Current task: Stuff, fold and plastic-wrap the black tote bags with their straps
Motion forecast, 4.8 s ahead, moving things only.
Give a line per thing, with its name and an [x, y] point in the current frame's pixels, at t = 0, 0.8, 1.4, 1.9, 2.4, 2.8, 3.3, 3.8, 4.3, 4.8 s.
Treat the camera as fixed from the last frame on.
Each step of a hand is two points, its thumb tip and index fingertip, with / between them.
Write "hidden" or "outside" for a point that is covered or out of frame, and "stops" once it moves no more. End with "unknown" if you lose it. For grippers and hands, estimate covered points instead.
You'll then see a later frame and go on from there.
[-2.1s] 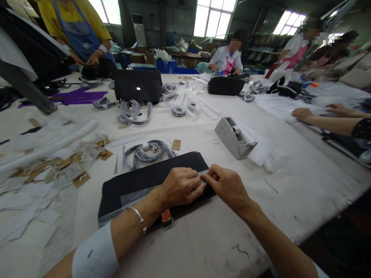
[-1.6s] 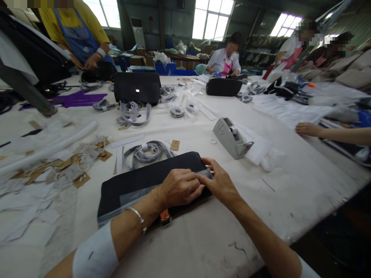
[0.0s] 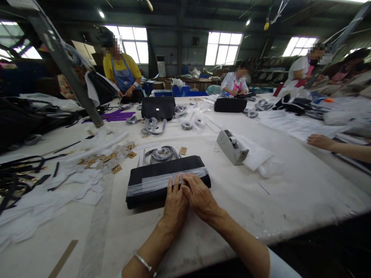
left hand: [187, 192]/[192, 179] [189, 191]/[193, 178] [193, 195]/[191, 178] [194, 196]/[193, 177] [194, 196]/[192, 177] [194, 194]/[193, 177] stops
right hand: [183, 186]/[180, 178] [182, 189]/[181, 174] [254, 148]/[250, 149] [237, 142]/[238, 146] [248, 155]/[249, 159] [224, 159]/[223, 162] [195, 170]/[193, 169] [194, 170]/[202, 161] [207, 166]/[206, 166] [196, 157]/[199, 145]

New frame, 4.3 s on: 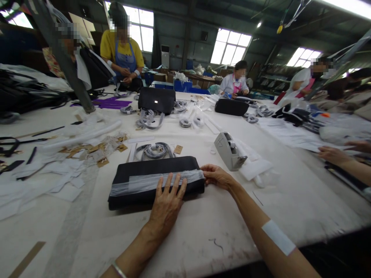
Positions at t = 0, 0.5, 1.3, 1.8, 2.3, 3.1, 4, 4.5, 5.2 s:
right hand: [203, 170]/[201, 169] [193, 158]/[197, 146] [244, 148]/[245, 151] [247, 166]/[249, 170] [188, 180]/[190, 182] [192, 178]/[198, 166] [180, 186]/[177, 170] [192, 173]/[194, 160] [190, 170]/[190, 162]

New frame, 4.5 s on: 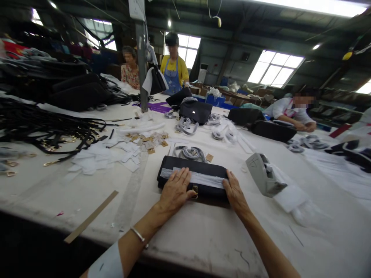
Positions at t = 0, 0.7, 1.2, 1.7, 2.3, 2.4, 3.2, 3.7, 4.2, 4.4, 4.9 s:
black tote bag with wrapped handles: [194, 179] [197, 174] [197, 218] [199, 212] [199, 213] [198, 211] [199, 196] [201, 193] [202, 194] [202, 195] [198, 200]
left hand: [194, 191]/[192, 172] [172, 168]/[166, 156] [150, 216]/[155, 208] [139, 224]/[165, 212] [179, 214]/[185, 193] [178, 215]/[185, 192] [171, 151]/[168, 151] [209, 151]/[205, 150] [214, 155]/[214, 155] [216, 155]/[216, 155] [218, 153]/[219, 152]
right hand: [224, 180]/[226, 170] [225, 176]/[223, 170] [251, 247]/[246, 237] [251, 256]/[238, 226] [176, 194]/[174, 177] [165, 185]/[164, 171] [164, 177]/[163, 168] [165, 174]/[163, 165] [166, 174]/[163, 163] [165, 174]/[163, 166] [164, 176]/[164, 171]

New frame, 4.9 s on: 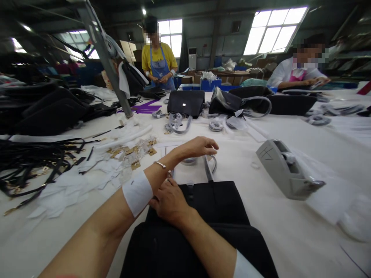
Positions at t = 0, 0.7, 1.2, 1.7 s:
black tote bag with wrapped handles: [198, 225] [200, 237] [198, 255] hidden
left hand: [214, 155]/[217, 152] [167, 232]/[166, 204] [163, 224]/[154, 200] unknown
right hand: [147, 202]/[148, 192] [156, 196]/[150, 186] [236, 224]/[229, 201] outside

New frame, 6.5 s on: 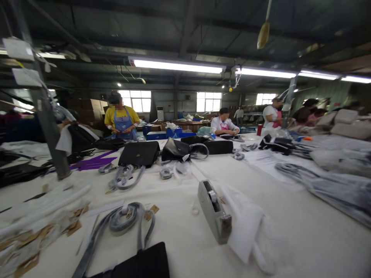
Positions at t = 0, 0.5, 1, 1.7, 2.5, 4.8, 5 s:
black tote bag with wrapped handles: [138, 267] outside outside outside outside hidden outside
white foam strip: hidden hidden outside [159, 220] [150, 222] stops

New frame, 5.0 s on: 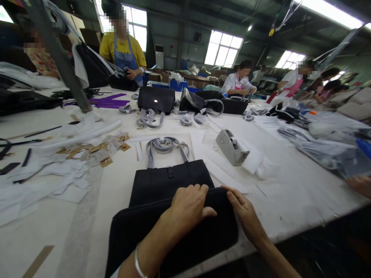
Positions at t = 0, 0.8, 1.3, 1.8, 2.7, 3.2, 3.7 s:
black tote bag with wrapped handles: [173, 212] [162, 212] [160, 203] [160, 205] [159, 210] stops
white foam strip: [197, 144] [197, 144] [196, 145] [196, 143] [201, 160] [202, 159] [199, 159]
left hand: [216, 209]/[210, 193] [211, 194]/[206, 189] [220, 204]/[206, 193] [221, 206]/[206, 193] [222, 201]/[207, 189] [222, 201]/[207, 190] [220, 196]/[205, 186]
right hand: [226, 190]/[221, 184] [216, 168]/[212, 167] [200, 151]/[189, 149] [199, 143]/[197, 133] [198, 169]/[198, 168] [198, 177]/[200, 180] [203, 190]/[206, 185]

